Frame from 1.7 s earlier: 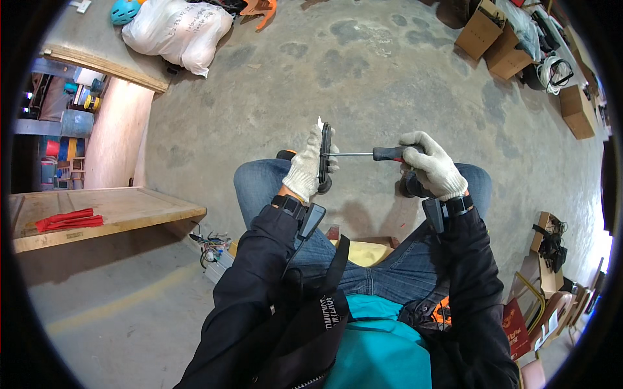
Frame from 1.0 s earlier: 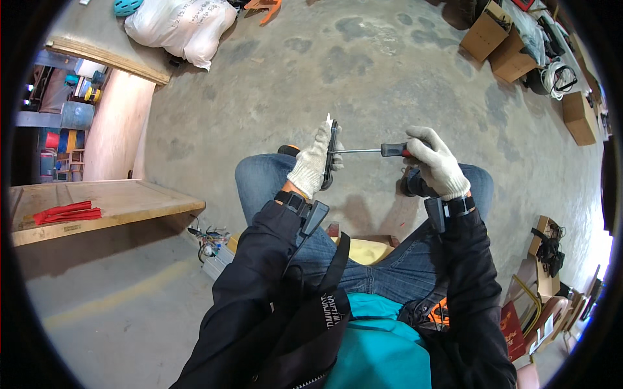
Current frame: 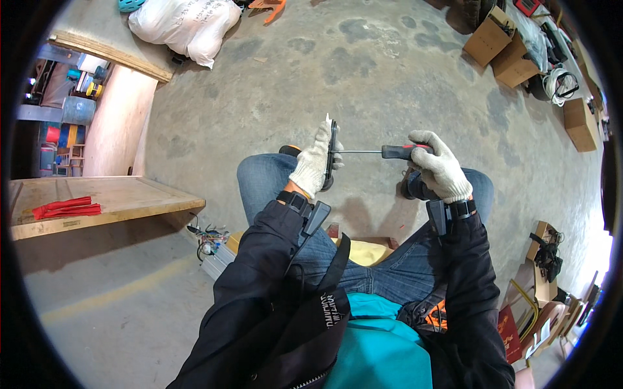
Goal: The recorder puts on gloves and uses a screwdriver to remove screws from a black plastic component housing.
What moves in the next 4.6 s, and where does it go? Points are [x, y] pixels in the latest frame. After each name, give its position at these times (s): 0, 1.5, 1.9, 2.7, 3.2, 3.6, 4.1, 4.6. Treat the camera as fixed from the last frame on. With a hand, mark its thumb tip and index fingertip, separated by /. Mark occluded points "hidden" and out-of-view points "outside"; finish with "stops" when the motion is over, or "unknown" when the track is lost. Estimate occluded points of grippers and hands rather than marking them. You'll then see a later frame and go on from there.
black and red screwdriver: [386, 152] [386, 149] [384, 150] [392, 149] [395, 148] [400, 136] stops
black plastic component housing: [331, 149] [330, 149] [328, 149] [324, 146] [321, 146] [329, 149] [337, 151] [344, 149]
left hand: [321, 122]/[335, 131] [320, 122]/[337, 134] [320, 122]/[336, 134] [304, 119]/[333, 129] [298, 120]/[331, 128] [303, 121]/[332, 134] [350, 143]/[345, 141] [354, 142]/[351, 138]
right hand: [418, 141]/[408, 137] [415, 145]/[410, 137] [412, 149]/[407, 137] [420, 145]/[414, 137] [423, 143]/[418, 137] [430, 135]/[423, 136] stops

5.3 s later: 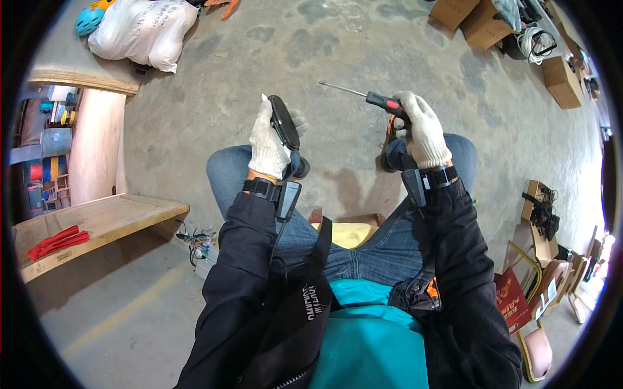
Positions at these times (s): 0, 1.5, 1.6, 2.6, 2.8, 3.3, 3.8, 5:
black and red screwdriver: [370, 97] [349, 132] [349, 132] [347, 140] [348, 141] [348, 140] stops
left hand: [263, 103]/[284, 105] [277, 103]/[298, 106] [277, 103]/[297, 106] [280, 107]/[296, 114] [280, 106]/[299, 118] [281, 107]/[295, 108] stops
right hand: [406, 95]/[398, 97] [380, 110]/[374, 119] [380, 110]/[374, 121] [373, 128]/[371, 139] [375, 124]/[373, 141] [373, 130]/[367, 129] [373, 129]/[369, 131] [374, 126]/[369, 122]

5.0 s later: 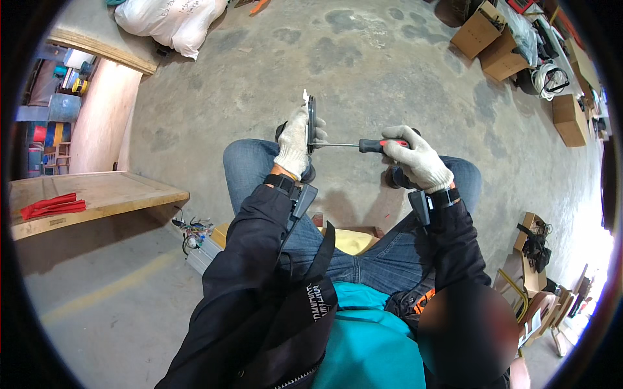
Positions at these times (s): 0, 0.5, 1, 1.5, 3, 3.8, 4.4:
left hand: [301, 109]/[311, 111] [301, 109]/[312, 110] [300, 109]/[312, 110] [303, 109]/[314, 110] [311, 113]/[321, 119] stops

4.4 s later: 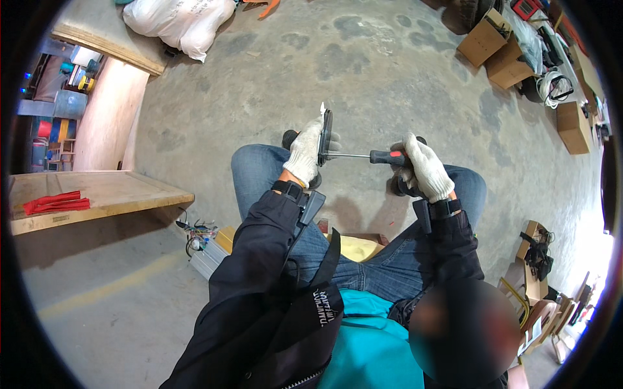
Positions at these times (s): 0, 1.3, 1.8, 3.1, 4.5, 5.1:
black and red screwdriver: [374, 157] [371, 158] [370, 159] [374, 156] [386, 154] [375, 161]
black plastic component housing: [325, 137] [321, 136] [321, 136] [325, 135] [357, 144] [359, 150]
left hand: [320, 117]/[331, 127] [313, 116]/[326, 124] [314, 116]/[324, 125] [316, 116]/[328, 124] [356, 123]/[359, 132] [367, 128]/[363, 146]
right hand: [405, 141]/[396, 150] [399, 147]/[390, 155] [399, 147]/[390, 155] [402, 146]/[393, 151] [366, 165]/[368, 152] [367, 169]/[370, 160]

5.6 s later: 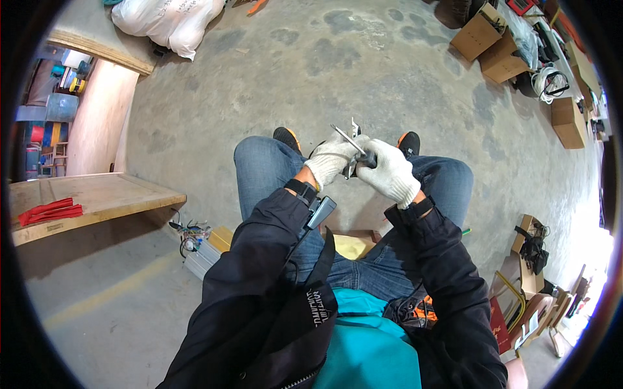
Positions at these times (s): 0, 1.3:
black and red screwdriver: [364, 155] [386, 153]
black plastic component housing: [351, 151] [322, 129]
left hand: [365, 141]/[361, 149] [309, 110]/[326, 115]
right hand: [360, 167]/[364, 156] [412, 159]/[407, 148]

